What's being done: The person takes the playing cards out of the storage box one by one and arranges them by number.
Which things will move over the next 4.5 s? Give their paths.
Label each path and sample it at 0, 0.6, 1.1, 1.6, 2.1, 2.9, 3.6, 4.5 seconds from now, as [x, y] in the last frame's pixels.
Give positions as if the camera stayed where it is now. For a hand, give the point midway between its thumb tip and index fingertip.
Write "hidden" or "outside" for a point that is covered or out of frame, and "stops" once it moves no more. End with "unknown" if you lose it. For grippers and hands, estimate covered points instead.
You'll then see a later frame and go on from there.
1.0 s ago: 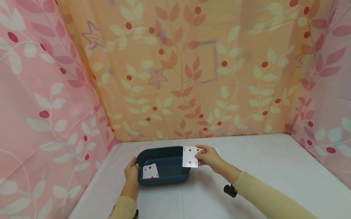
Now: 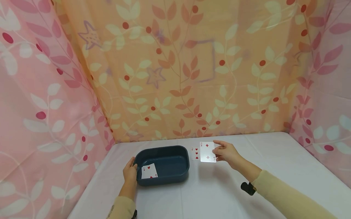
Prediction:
two of diamonds playing card: [208, 152] [218, 151] [224, 150] [221, 157] [209, 165] [199, 172] stops
right hand: [213, 147] [224, 147] [230, 146] [227, 153] [215, 162] [204, 169] [208, 168] [173, 158]

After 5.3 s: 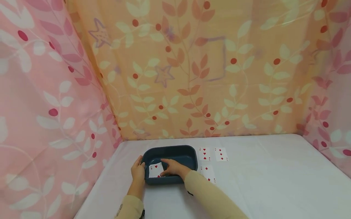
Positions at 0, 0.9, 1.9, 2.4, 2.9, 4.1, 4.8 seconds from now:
two of hearts playing card: [157, 171] [158, 171] [158, 169] [168, 163] [182, 160] [201, 163] [212, 166]
right hand: [159, 168] [160, 172] [161, 167] [172, 158] [187, 155] [207, 158] [218, 160]

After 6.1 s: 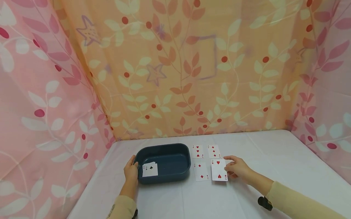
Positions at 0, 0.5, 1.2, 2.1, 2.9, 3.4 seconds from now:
right hand: [225, 165] [225, 166] [226, 167] [226, 164] [194, 157] [178, 158]

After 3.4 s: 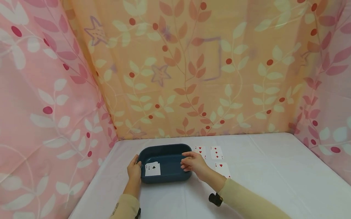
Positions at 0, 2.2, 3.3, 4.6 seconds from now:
two of clubs playing card: [154, 170] [154, 170] [152, 168] [177, 158]
right hand: [181, 158] [157, 171] [155, 166] [181, 154]

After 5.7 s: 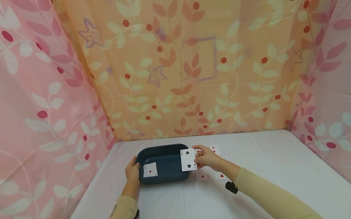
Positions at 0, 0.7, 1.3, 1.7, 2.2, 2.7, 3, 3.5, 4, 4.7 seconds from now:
two of clubs playing card: [188, 159] [197, 160] [205, 161] [210, 162] [218, 162] [228, 163] [232, 164] [237, 167] [241, 169] [242, 169]
right hand: [193, 154] [202, 155] [209, 156] [214, 156] [223, 158] [233, 158] [238, 160] [244, 164] [248, 166] [251, 166]

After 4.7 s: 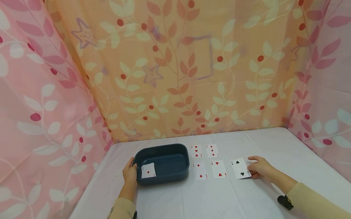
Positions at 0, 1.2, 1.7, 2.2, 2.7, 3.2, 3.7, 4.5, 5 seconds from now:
right hand: [249, 164] [222, 153] [203, 151] [185, 154] [169, 158] [153, 164] [149, 169] [153, 172] [155, 169]

